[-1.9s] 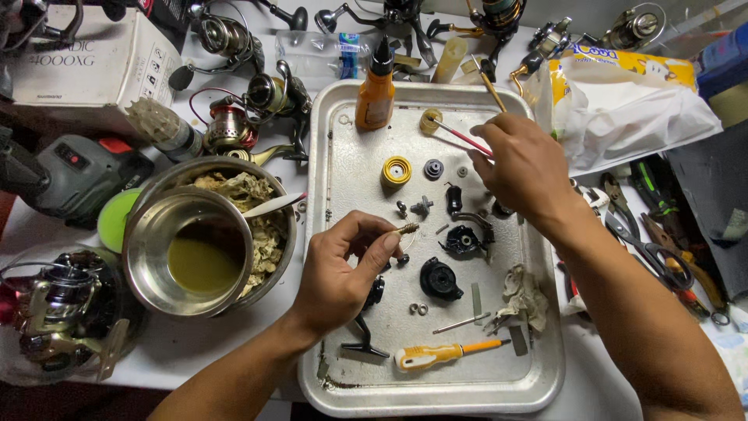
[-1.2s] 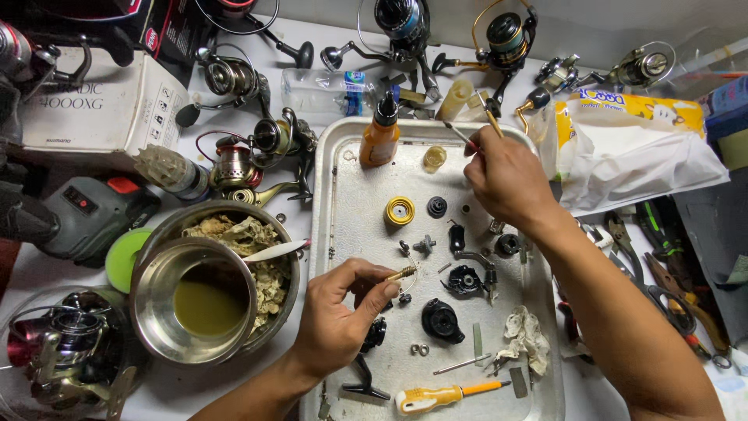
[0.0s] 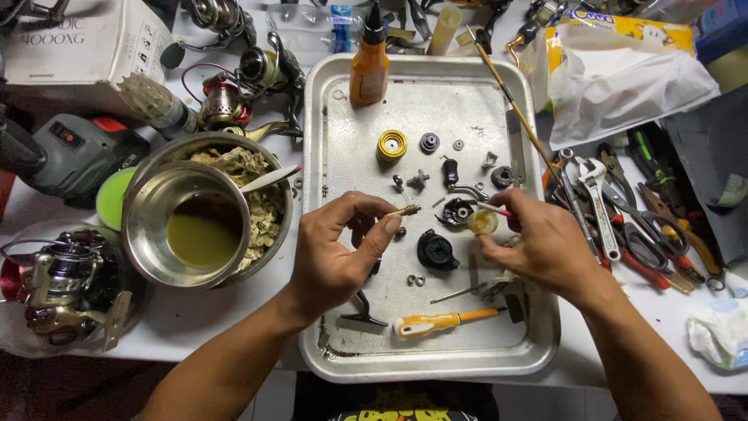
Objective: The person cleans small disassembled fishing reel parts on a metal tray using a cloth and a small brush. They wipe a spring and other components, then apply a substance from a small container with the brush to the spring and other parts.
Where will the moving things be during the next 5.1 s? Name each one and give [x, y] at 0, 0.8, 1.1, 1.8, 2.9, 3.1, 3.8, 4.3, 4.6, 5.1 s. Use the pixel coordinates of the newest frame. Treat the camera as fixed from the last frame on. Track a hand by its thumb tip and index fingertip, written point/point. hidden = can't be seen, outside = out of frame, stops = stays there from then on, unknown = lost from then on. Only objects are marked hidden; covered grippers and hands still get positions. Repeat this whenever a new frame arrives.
small brass worm shaft: [406, 212] [427, 237] [443, 258] [446, 263] [454, 277] [456, 279] [456, 284] [460, 288] [458, 283] [455, 281]
small pink-handled brush: [496, 209] [536, 224] [558, 266] [527, 244] [549, 273] [551, 270] [545, 254] [537, 257] [549, 259] [549, 267]
small round grease container: [483, 222] [485, 254] stops
left hand: [396, 221]/[393, 219] [415, 243]/[413, 246] [433, 266]/[428, 264] [436, 264]/[433, 262] [445, 282]/[442, 279] [446, 284]/[442, 281] [447, 285]/[447, 280] [451, 287]/[455, 282] [450, 279]/[450, 277] [447, 277]/[447, 279]
right hand: [479, 243]/[493, 205] [532, 240]/[547, 217] [573, 269]/[547, 260] [516, 245]/[501, 241] [551, 282]/[533, 271] [554, 278]/[535, 269] [547, 257]/[531, 251] [533, 260]/[518, 260] [552, 263]/[532, 261] [547, 276]/[528, 268]

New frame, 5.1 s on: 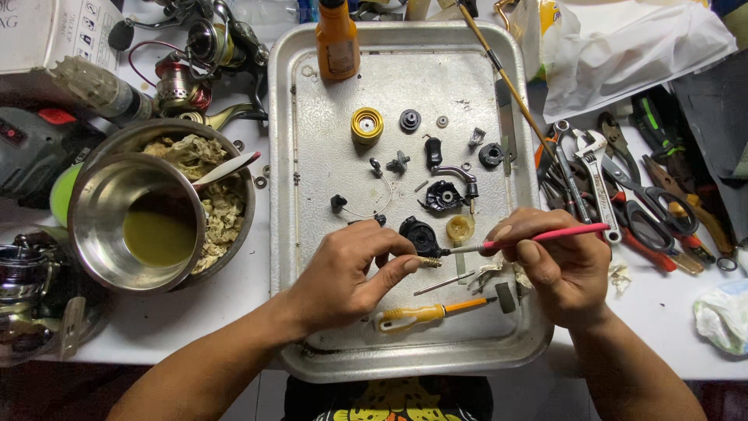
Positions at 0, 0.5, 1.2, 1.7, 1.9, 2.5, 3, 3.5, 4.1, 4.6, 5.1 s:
small pink-handled brush: [525, 239] [528, 241] [524, 246] [494, 218] [496, 219] [520, 274] [511, 273] [510, 274] [513, 257] [517, 253] [526, 235]
right hand: [522, 248]/[504, 241] [529, 248]/[507, 241] [516, 248]/[497, 246] [480, 218]/[474, 217] [483, 218]/[476, 218] [508, 277]/[492, 264] [496, 274]/[484, 265] [495, 272]/[482, 266] [502, 260]/[483, 251] [505, 256]/[487, 247] [512, 237]/[502, 230]

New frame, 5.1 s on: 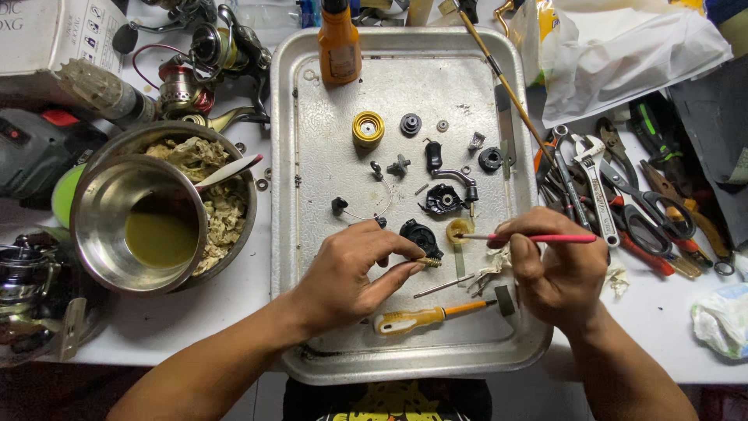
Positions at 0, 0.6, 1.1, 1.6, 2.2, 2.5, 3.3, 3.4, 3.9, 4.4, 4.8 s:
small pink-handled brush: [526, 237] [500, 220] [521, 278] [509, 272] [509, 269] [503, 288] [514, 269] [511, 264] [511, 270] [532, 239] [493, 223]
left hand: [419, 263]/[423, 258] [414, 254]/[412, 251] stops
right hand: [512, 239]/[503, 233] [489, 216]/[484, 218] [512, 276]/[491, 272] [498, 272]/[482, 263] [500, 271]/[481, 261] [496, 291]/[475, 283] [509, 269]/[488, 263] [506, 266]/[485, 260] [503, 270]/[483, 261] [523, 237]/[509, 235] [481, 220]/[475, 221]

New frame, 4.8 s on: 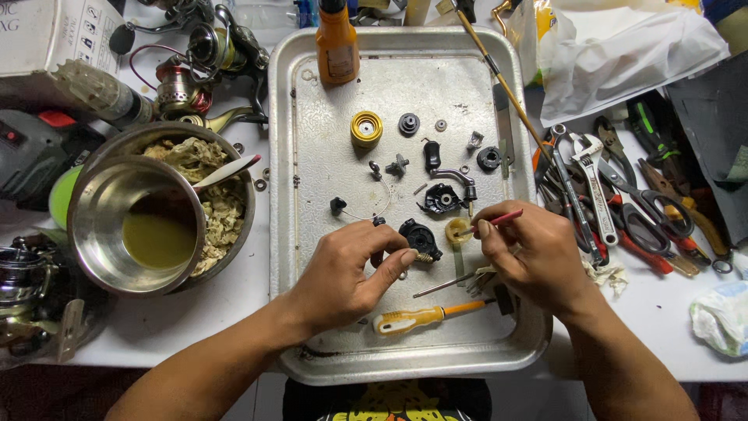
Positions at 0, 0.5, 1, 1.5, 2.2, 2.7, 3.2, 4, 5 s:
small pink-handled brush: [492, 222] [509, 222] [507, 272] [512, 266] [502, 280] [503, 281] [502, 277] [498, 217] [515, 254]
left hand: [414, 252]/[412, 257] [411, 248]/[404, 260] [413, 254]/[407, 263] [415, 258]/[409, 264] [413, 254]/[401, 275] [414, 255]/[400, 273] [413, 255]/[400, 273] [412, 244]/[402, 271] [414, 248]/[397, 277]
right hand: [480, 219]/[474, 220] [499, 221]/[490, 220] [500, 273]/[478, 264] [506, 267]/[485, 259] [487, 281]/[473, 266] [485, 282]/[473, 267] [488, 279]/[472, 264] [484, 214]/[485, 218] [516, 256]/[496, 254]

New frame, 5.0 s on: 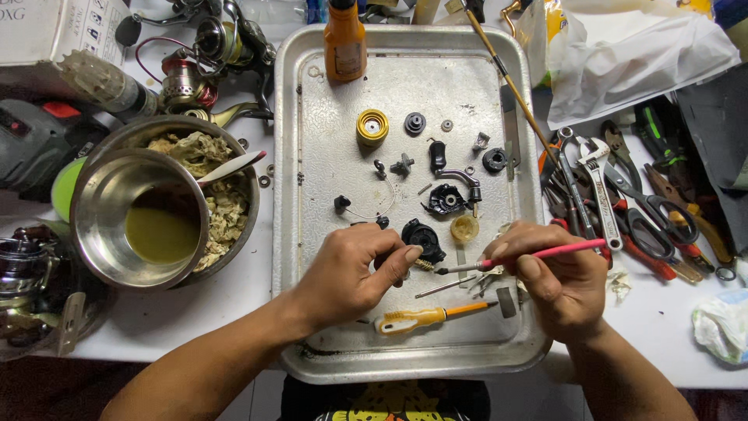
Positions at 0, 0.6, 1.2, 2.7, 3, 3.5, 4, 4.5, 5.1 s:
small pink-handled brush: [521, 257] [511, 258] [518, 269] [509, 286] [522, 265] [522, 257] [520, 260] [507, 221] [508, 221]
left hand: [419, 249]/[401, 278] [420, 253]/[404, 279] [419, 250]/[405, 279] [419, 260]/[410, 269] [422, 266]/[416, 270] [424, 262]/[424, 261] [423, 263]/[423, 260] [419, 258]/[417, 253] [417, 254]/[414, 252]
right hand: [522, 260]/[502, 257] [506, 264]/[484, 258] [516, 276]/[496, 269] [512, 291]/[484, 287] [517, 268]/[498, 262] [515, 264]/[497, 258] [511, 262]/[496, 259] [497, 215]/[490, 220] [500, 218]/[492, 221]

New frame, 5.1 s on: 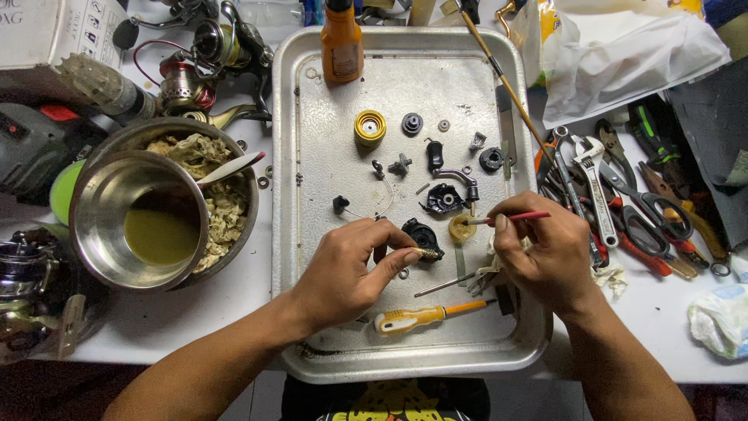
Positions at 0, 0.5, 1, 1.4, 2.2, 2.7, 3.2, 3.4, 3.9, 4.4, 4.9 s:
small pink-handled brush: [506, 219] [523, 266] [522, 259] [516, 269] [503, 289] [512, 277] [508, 271] [507, 282] [508, 282] [515, 279] [506, 288]
left hand: [416, 252]/[413, 250] [420, 253]/[417, 251] [422, 256]/[420, 253] [420, 263]/[419, 258] [418, 262]/[418, 259] [420, 263]/[420, 258] [421, 266]/[421, 259] [423, 265]/[422, 258] [421, 266]/[423, 259] [419, 274]/[427, 267] [416, 270]/[421, 271]
right hand: [498, 216]/[490, 220] [515, 270]/[497, 261] [513, 263]/[493, 255] [505, 266]/[490, 263] [501, 293]/[482, 284] [502, 276]/[485, 272] [498, 267]/[480, 264] [498, 272]/[486, 279] [499, 274]/[485, 279] [506, 276]/[490, 272] [498, 295]/[483, 281]

